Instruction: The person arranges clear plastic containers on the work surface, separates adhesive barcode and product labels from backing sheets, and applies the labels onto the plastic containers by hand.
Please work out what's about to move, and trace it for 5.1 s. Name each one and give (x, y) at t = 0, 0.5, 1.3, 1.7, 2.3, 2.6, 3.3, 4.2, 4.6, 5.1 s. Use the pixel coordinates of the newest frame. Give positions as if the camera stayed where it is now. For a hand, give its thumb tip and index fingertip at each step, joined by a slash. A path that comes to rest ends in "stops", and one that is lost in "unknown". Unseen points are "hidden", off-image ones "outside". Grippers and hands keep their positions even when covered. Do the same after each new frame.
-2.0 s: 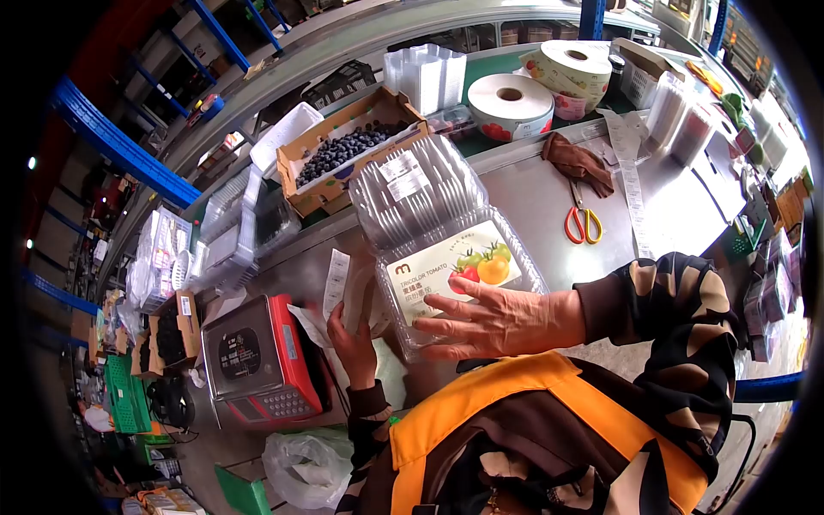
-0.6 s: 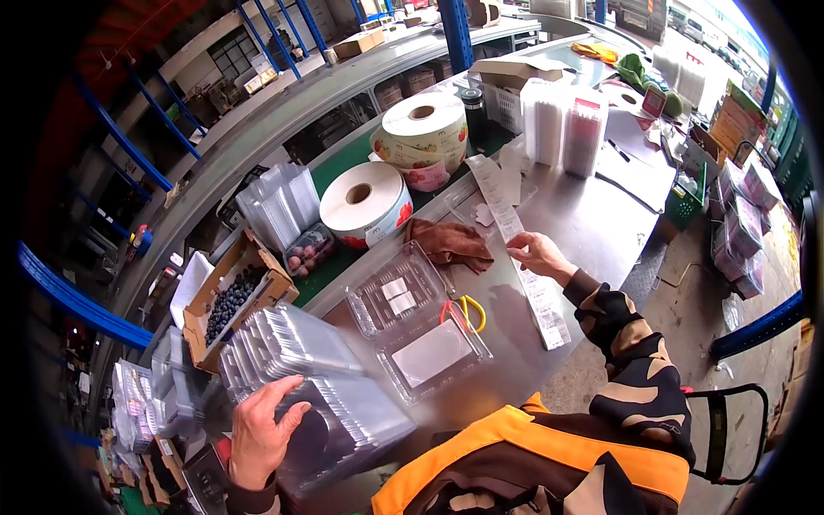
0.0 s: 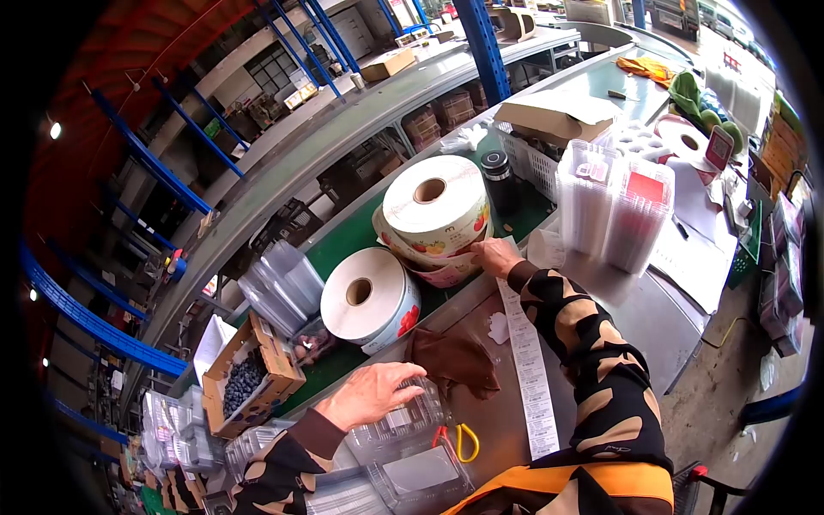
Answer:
clear clamshell container: (409, 453) (409, 453) (409, 453) (409, 453) (409, 453) (402, 446) (464, 459) (562, 481) stops
strip of tomato labels: (431, 257) (438, 179) (233, 362) (156, 308) (171, 435) (220, 439) (317, 339) (313, 508) (242, 508) (298, 501)
left hand: (421, 391)/(421, 371) (444, 215)/(437, 197) (49, 369)/(49, 354) (103, 432)/(114, 441) (152, 479)/(150, 483) (212, 482)/(211, 483) (326, 488)/(328, 480) (248, 482)/(265, 470) (161, 487)/(183, 463) (289, 502)/(288, 488)
right hand: (476, 260)/(477, 255) (474, 166)/(466, 160) (465, 259)/(462, 250) (436, 159)/(440, 155) (377, 459)/(363, 440) (430, 443)/(446, 436) (514, 423)/(507, 424) (525, 446)/(506, 413) outside outside/(294, 471)

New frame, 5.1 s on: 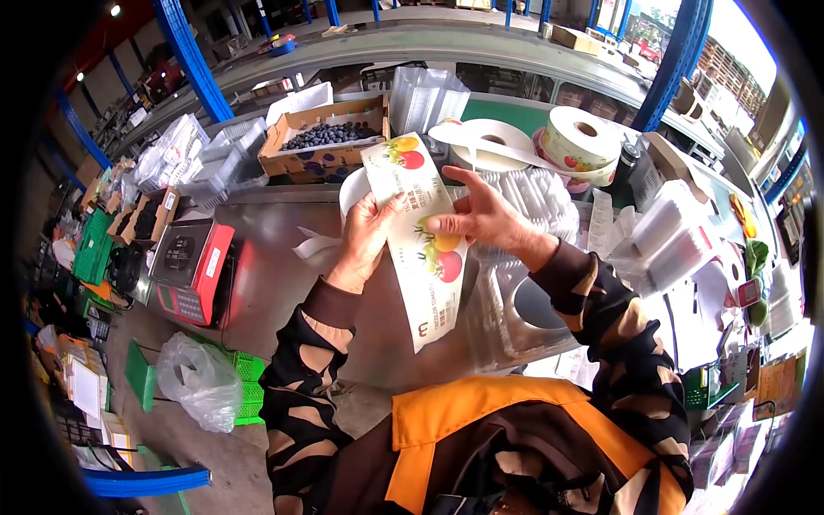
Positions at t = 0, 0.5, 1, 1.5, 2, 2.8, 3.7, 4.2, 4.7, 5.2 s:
strip of tomato labels: (409, 206) (417, 192) (423, 197) (367, 224) (431, 205) stops
white barcode label strip: (315, 242) (315, 242) (315, 242) (315, 242) (315, 242) (315, 242) (466, 232) (462, 235) (441, 228) (460, 237)
tomato product label: (431, 283) (429, 240) (440, 232) (540, 204) (550, 299) stops
small white barcode sticker: hidden hidden hidden hidden hidden hidden hidden (508, 238) (518, 178) (523, 178)
left hand: (404, 199)/(412, 189) (418, 192)/(422, 175) (441, 223)/(447, 210) (355, 275)/(350, 268) (519, 328)/(525, 301) (446, 256)/(449, 262) (488, 205)/(491, 193) (495, 227)/(496, 213) (458, 209)/(459, 201) (476, 220)/(477, 200)
right hand: (435, 213)/(443, 175) (443, 233)/(443, 217) (476, 250)/(479, 236) (598, 199)/(601, 200) (597, 286)/(603, 281) (568, 261)/(579, 255) (516, 251)/(515, 215) (527, 252)/(533, 239) (525, 169)/(533, 166) (519, 213)/(526, 206)

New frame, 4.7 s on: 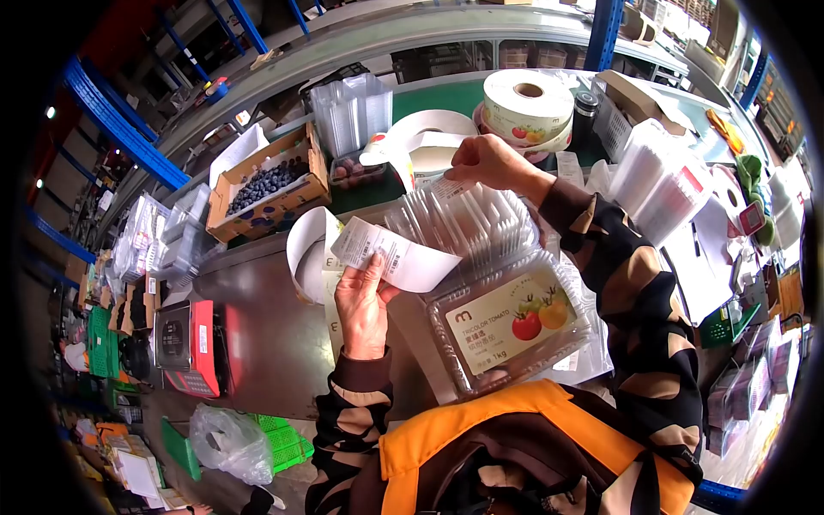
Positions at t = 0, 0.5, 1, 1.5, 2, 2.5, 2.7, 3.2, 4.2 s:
clear clamshell container: (487, 270) (487, 270) (487, 270) (487, 270) (487, 270) (487, 270) (489, 273) (486, 263) (628, 281)
white barcode label strip: (390, 255) (408, 263) (407, 286) (296, 306) (346, 303) (378, 292) (383, 288) (377, 287) (370, 306)
tomato product label: (510, 319) (510, 319) (510, 319) (510, 319) (510, 319) (510, 319) (513, 316) (507, 290) (638, 310)
small white barcode sticker: (447, 188) (448, 191) (449, 195) (449, 195) (449, 195) (449, 195) (457, 196) (453, 197) (622, 237)
white barcode sticker: hidden (416, 263) (423, 282) (471, 208) (461, 215) (465, 215) (468, 215) (465, 218) (621, 258)
left hand: (376, 258)/(378, 245) (393, 269)/(394, 241) (400, 276)/(407, 259) (288, 300)/(273, 264) (348, 297)/(344, 264) (413, 301)/(423, 290) (421, 303)/(432, 292) (403, 299)/(407, 284) (394, 302)/(405, 281)
right hand: (448, 177)/(460, 168) (437, 251)/(447, 235) (458, 286)/(453, 273) (475, 194)/(485, 185) (472, 190)/(464, 174) (529, 369)/(508, 357) (529, 379)/(505, 369) (518, 361)/(481, 349) (662, 329)/(666, 323)

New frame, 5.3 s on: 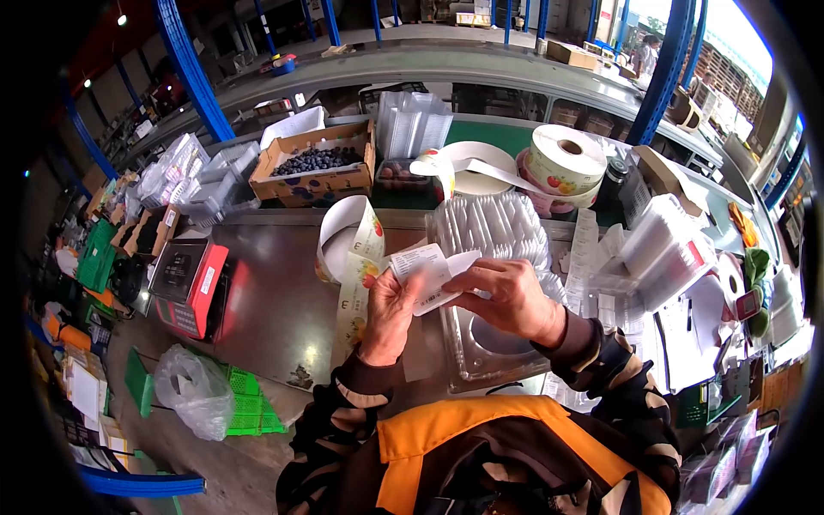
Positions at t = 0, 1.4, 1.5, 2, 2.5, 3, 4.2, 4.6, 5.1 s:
strip of tomato labels: (360, 264) (360, 264) (360, 264) (360, 264) (360, 264) (360, 264) (360, 264) (358, 296) (350, 232)
white barcode label strip: (425, 274) (442, 272) (443, 270) (356, 248) (391, 270) (448, 300) (265, 325) (325, 325) (292, 202)
tomato product label: hidden hidden hidden hidden hidden hidden (354, 350) (359, 343) (348, 262)
small white barcode sticker: (435, 286) (485, 211) stops
white barcode sticker: hidden (444, 285) (446, 286) (331, 255) (386, 272) hidden (493, 231) stops
left hand: (421, 273)/(429, 260) (429, 268)/(435, 247) (433, 271)/(439, 250) (322, 246)/(324, 228) (367, 255)/(369, 233) (409, 265)/(423, 254) (278, 318)/(280, 313) (344, 328)/(335, 325) (326, 195)/(317, 195)
right hand: (458, 303)/(457, 290) (483, 284)/(479, 260) (484, 284)/(478, 268) (525, 211)/(527, 209) (438, 280)/(419, 252) (472, 308)/(479, 303) (503, 216)/(518, 196) (461, 279)/(465, 272) (377, 276)/(384, 259)

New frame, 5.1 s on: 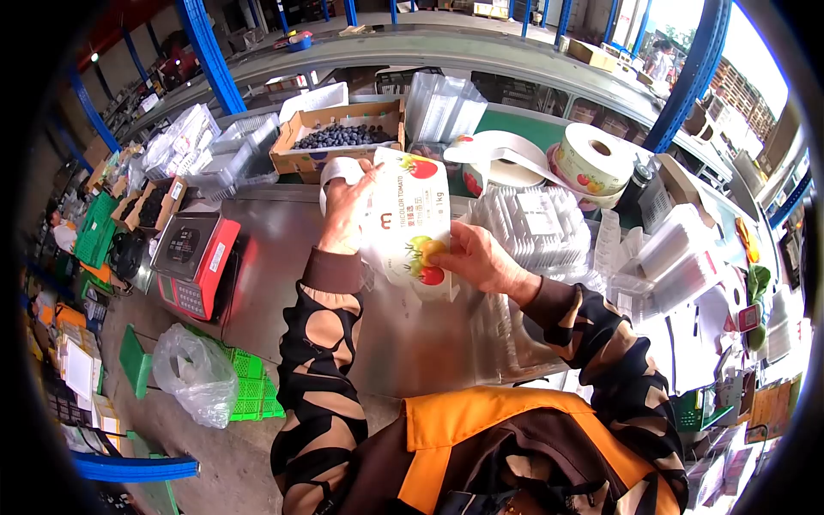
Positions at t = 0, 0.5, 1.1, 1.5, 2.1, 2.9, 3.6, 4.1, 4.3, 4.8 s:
clear clamshell container: (543, 264) (543, 264) (543, 264) (543, 264) (543, 264) (552, 272) (669, 211) (654, 324) stops
strip of tomato labels: (406, 212) (409, 226) (349, 246) (372, 221) stops
white barcode label strip: (341, 174) (387, 219) (291, 273) (400, 293) (456, 335) (473, 281) (477, 331) (502, 301) (501, 277) (475, 278)
tomato product label: (409, 245) (448, 260) (569, 279) (563, 314) (578, 317) (574, 300) (701, 251) (628, 368) hidden hidden
small white barcode sticker: (534, 202) (534, 202) (534, 202) (534, 202) (534, 202) (537, 204) (636, 166) (634, 299) hidden hidden
white barcode sticker: (541, 221) (541, 221) (541, 221) (541, 221) (541, 221) (543, 224) (651, 183) (631, 316) hidden hidden
small white barcode sticker: hidden hidden hidden hidden hidden hidden hidden hidden (500, 281) (484, 292)
left hand: (381, 170)/(369, 170) (428, 232)/(409, 213) (312, 280)/(303, 278) (445, 291)/(442, 285) (499, 342)/(493, 330) (500, 282)/(495, 278) (514, 322)/(514, 319) (511, 290)/(514, 258) (499, 252)/(520, 225) (455, 266)/(471, 255)
right hand: (433, 262)/(438, 244) (464, 263)/(457, 241) (614, 262)/(617, 259) (600, 299)/(605, 294) (607, 322)/(617, 303) (561, 365)/(550, 342) (720, 275)/(722, 264) (658, 387)/(672, 391) (653, 306)/(652, 300) (504, 306)/(503, 276)

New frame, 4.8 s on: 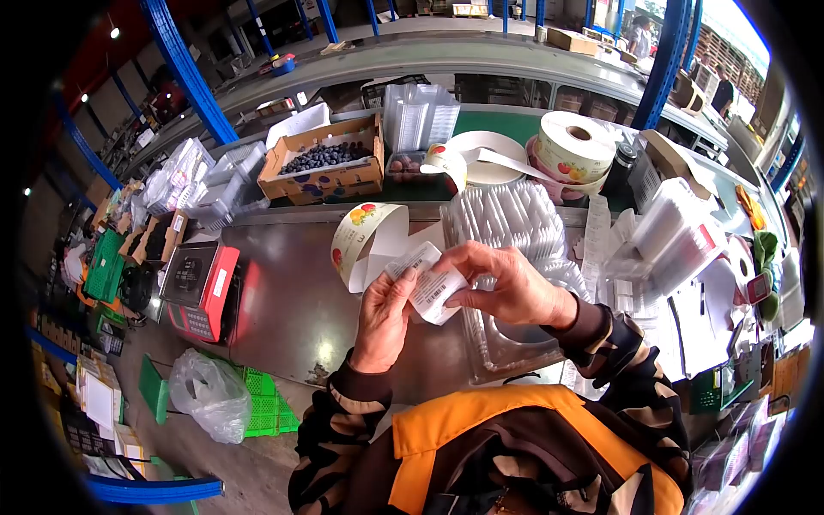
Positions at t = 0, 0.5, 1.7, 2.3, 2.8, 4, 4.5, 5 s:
white barcode label strip: (425, 281) (443, 281) (429, 299) (431, 296) (430, 301) (327, 285) (335, 296) (287, 316)
small white barcode sticker: (435, 294) (508, 247) hidden hidden hidden (501, 202) stops
white barcode sticker: hidden hidden hidden (434, 290) (436, 291) (512, 220) stops
left hand: (406, 271)/(424, 260) (409, 266)/(416, 254) (421, 282)/(417, 267) (421, 282)/(420, 262) (428, 280)/(421, 260) (316, 283)/(301, 235) (310, 288)/(309, 258) (244, 291)/(245, 281)
right hand: (454, 306)/(448, 277) (501, 247)/(502, 235) (430, 305)/(435, 295) (450, 300)/(443, 278) (446, 307)/(445, 286) (511, 215)/(519, 210) (543, 207)/(546, 192) (496, 320)/(496, 312)

